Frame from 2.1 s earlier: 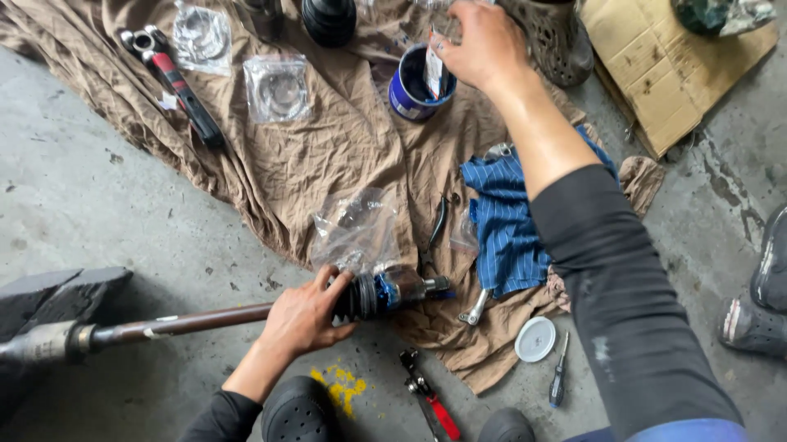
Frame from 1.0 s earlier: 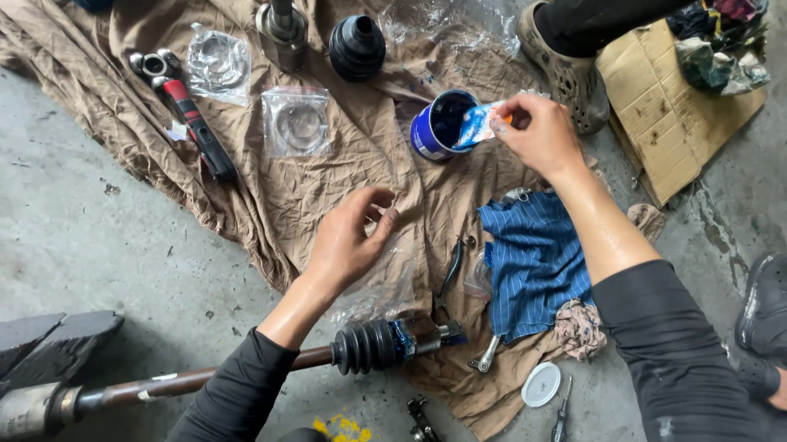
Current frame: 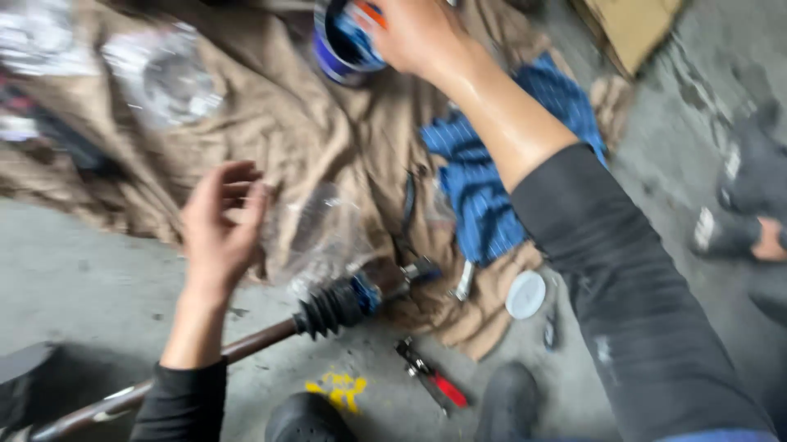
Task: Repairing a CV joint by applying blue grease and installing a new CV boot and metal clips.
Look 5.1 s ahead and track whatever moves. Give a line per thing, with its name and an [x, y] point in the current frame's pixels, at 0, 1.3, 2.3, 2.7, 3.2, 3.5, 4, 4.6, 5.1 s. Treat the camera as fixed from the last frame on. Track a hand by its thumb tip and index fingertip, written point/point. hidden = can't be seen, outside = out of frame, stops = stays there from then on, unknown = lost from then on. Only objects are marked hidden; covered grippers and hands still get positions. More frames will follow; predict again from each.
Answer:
blue grease can: [347, 44] [353, 55] [360, 70] [361, 69] [351, 60] [355, 67] [347, 63] [340, 61] [310, 54]
orange and white scraper card: hidden [334, 27] [379, 62] [388, 79] [361, 75] [374, 76] [370, 63] [358, 58] [368, 48]
left hand: [259, 185]/[244, 162] [352, 93]/[274, 3] [354, 98]/[326, 19] [350, 94]/[328, 21] [346, 92]/[316, 20] [346, 102]/[317, 22] [347, 100]/[307, 15] [341, 97]/[299, 14] [310, 102]/[233, 8]

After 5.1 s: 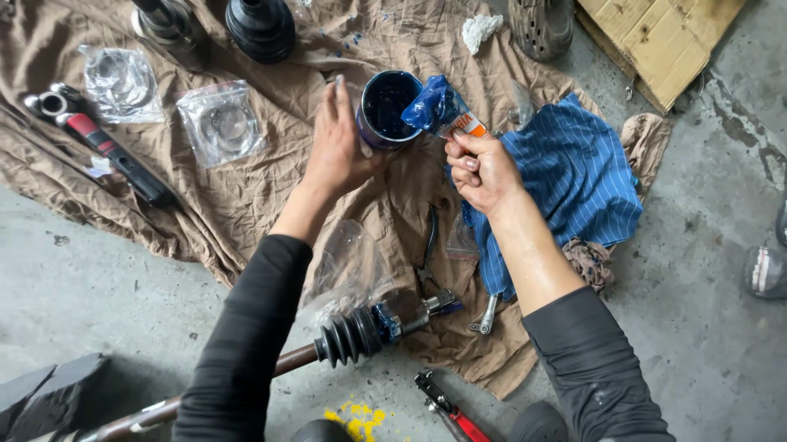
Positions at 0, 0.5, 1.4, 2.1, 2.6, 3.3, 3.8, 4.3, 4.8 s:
blue grease can: [391, 110] [403, 154] stops
orange and white scraper card: [445, 112] [462, 196] [421, 358] [392, 361] [381, 375] [403, 370] [453, 347] [441, 335] [452, 321]
CV axle shaft with black boot: [170, 409] [215, 402] [208, 422] [207, 428] [208, 431] [217, 425] [211, 430] [202, 435] [217, 434]
left hand: [385, 155]/[335, 75] [382, 377]/[364, 315] [357, 375]/[357, 320] [352, 374]/[352, 322] [353, 373]/[353, 323] [350, 376]/[353, 321] [349, 376]/[350, 322] [349, 373]/[341, 323] [362, 371]/[344, 314]
right hand: [456, 134]/[455, 137] [486, 213]/[484, 205] [428, 373]/[418, 363] [388, 388]/[398, 358] [392, 398]/[384, 370] [413, 385]/[403, 364] [466, 362]/[457, 363] [449, 347]/[444, 350] [456, 330]/[451, 328]

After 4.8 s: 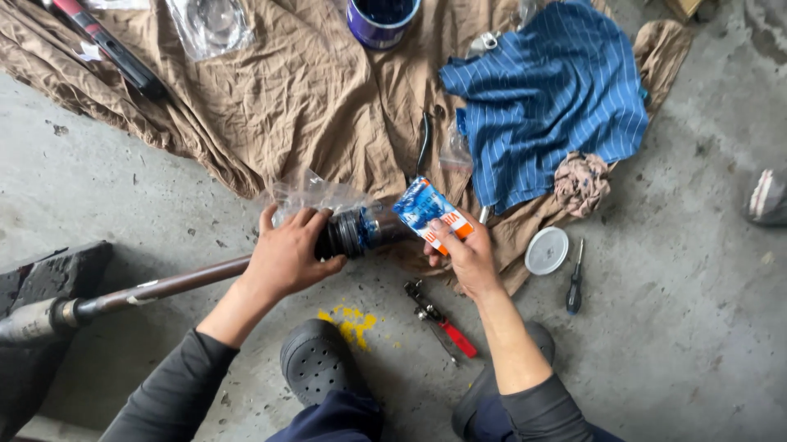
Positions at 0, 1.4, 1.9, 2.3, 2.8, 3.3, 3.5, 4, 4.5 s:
blue grease can: [381, 20] outside [407, 39] [406, 40] [402, 46] [415, 61] [415, 61] [430, 90] [424, 117]
orange and white scraper card: [432, 215] outside [435, 5] [443, 46] [463, 84] [482, 60] [482, 63] [466, 75] [440, 80]
CV axle shaft with black boot: [191, 280] [160, 221] stops
left hand: [342, 261]/[326, 207] [419, 5]/outside [400, 97]/outside [417, 96]/outside [413, 102]/outside [424, 108]/[389, 12] [425, 108]/[388, 14] [424, 146]/[407, 30] [405, 179]/[423, 46]
right hand: [435, 223]/[431, 223] outside outside [500, 65]/[461, 34] [526, 105]/[462, 43] [477, 70]/outside [471, 69]/[504, 36] [500, 70]/[498, 63] [483, 101]/[447, 49]

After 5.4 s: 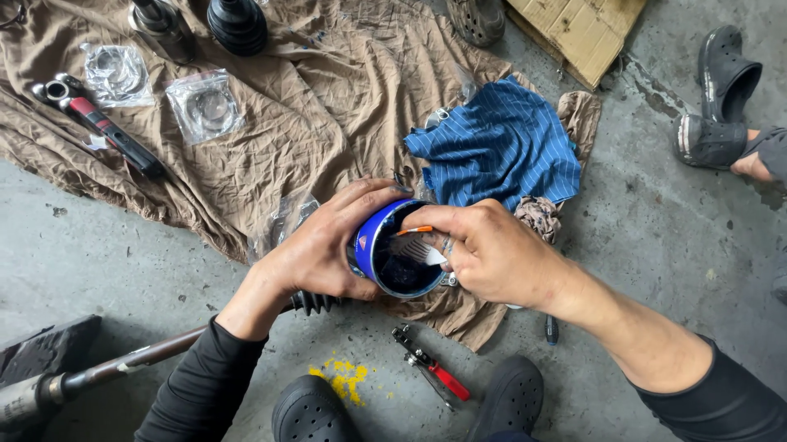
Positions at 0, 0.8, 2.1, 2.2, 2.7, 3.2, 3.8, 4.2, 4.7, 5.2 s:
blue grease can: [400, 248] [394, 246] [363, 171] stops
orange and white scraper card: [416, 247] [423, 236] [440, 209] [444, 243] [406, 309] [417, 312] [426, 336] [381, 315] [346, 304] [345, 325]
CV axle shaft with black boot: [166, 350] [166, 350] [166, 350] [166, 350] [182, 364] [177, 367] [117, 353] [212, 320] [207, 324] [205, 320]
left hand: [375, 289]/[401, 191] [383, 294]/[399, 199] [345, 241]/[323, 194] [334, 305]/[311, 267] [327, 340]/[305, 286] [308, 347]/[303, 290] [292, 329]/[311, 281] [291, 295]/[316, 277] [289, 295]/[314, 277] [287, 291]/[310, 271]
right hand: [446, 243]/[403, 223] [434, 225]/[416, 220] [460, 215]/[455, 201] [464, 244]/[457, 229] [428, 312]/[418, 288] [438, 315]/[429, 295] [444, 334]/[434, 305] [391, 333]/[393, 316] [356, 330]/[360, 307] [376, 346]/[356, 320]

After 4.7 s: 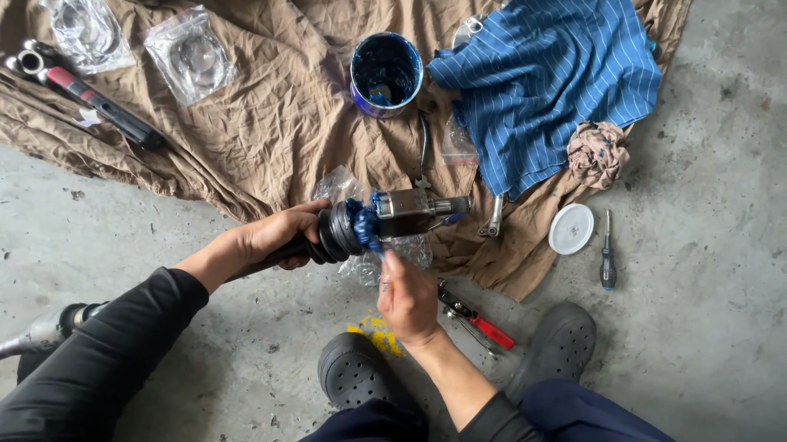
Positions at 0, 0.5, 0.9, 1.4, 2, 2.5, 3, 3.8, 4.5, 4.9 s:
orange and white scraper card: [375, 242] [377, 264] [408, 265] [421, 276] [448, 270] [454, 264] [430, 272] [475, 251] [390, 260] [377, 264]
CV axle shaft with black boot: [234, 274] [230, 272] [237, 275] [237, 273] [158, 271] [189, 260] [183, 262] [191, 264] [191, 251] [184, 255]
left hand: [314, 235]/[342, 209] [310, 232]/[337, 204] [317, 244]/[347, 222] [315, 234]/[340, 252] [325, 249]/[333, 217] [329, 252]/[322, 209] [317, 254]/[306, 204] [326, 261]/[312, 212] [327, 253]/[326, 216] [325, 260]/[320, 218]
right hand: [389, 267]/[390, 246] [411, 283]/[387, 259] [424, 279]/[407, 257] [434, 298]/[432, 268] [464, 294]/[462, 263] [457, 286]/[456, 260] [443, 286]/[452, 258] [486, 273]/[499, 233] [405, 274]/[397, 231] [389, 286]/[390, 240]

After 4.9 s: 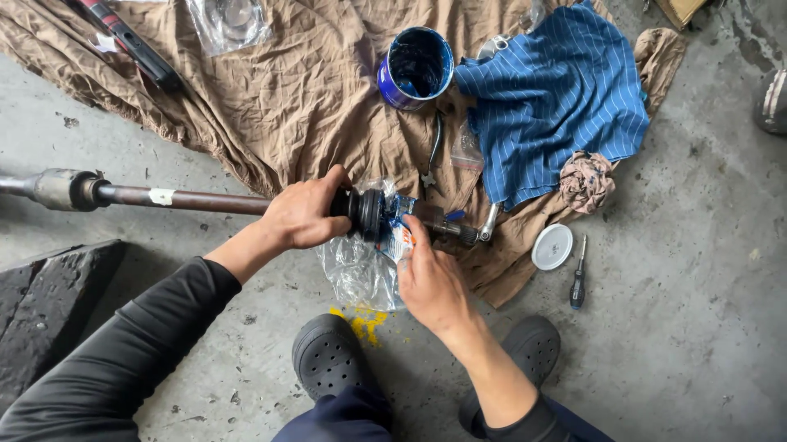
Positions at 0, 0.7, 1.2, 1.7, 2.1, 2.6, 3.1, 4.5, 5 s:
orange and white scraper card: [398, 236] [423, 275] [435, 263] [414, 246] [395, 293] [423, 313] [395, 277] [404, 278] [410, 281]
CV axle shaft with black boot: [197, 200] [208, 203] [212, 213] [223, 228] stops
left hand: [343, 226]/[341, 186] [346, 223]/[341, 187] [348, 251]/[344, 199] [413, 282]/[421, 276] [406, 295]/[399, 282] [403, 282]/[398, 282] [362, 260]/[370, 253] [370, 269]/[372, 268] [372, 271]/[383, 261]
right hand: [409, 258]/[413, 214] [439, 288]/[435, 241] [453, 281]/[455, 234] [425, 282]/[443, 231] [426, 335]/[461, 277] [439, 357]/[426, 280] [418, 357]/[411, 280] [499, 319]/[442, 262] [467, 335]/[410, 285]

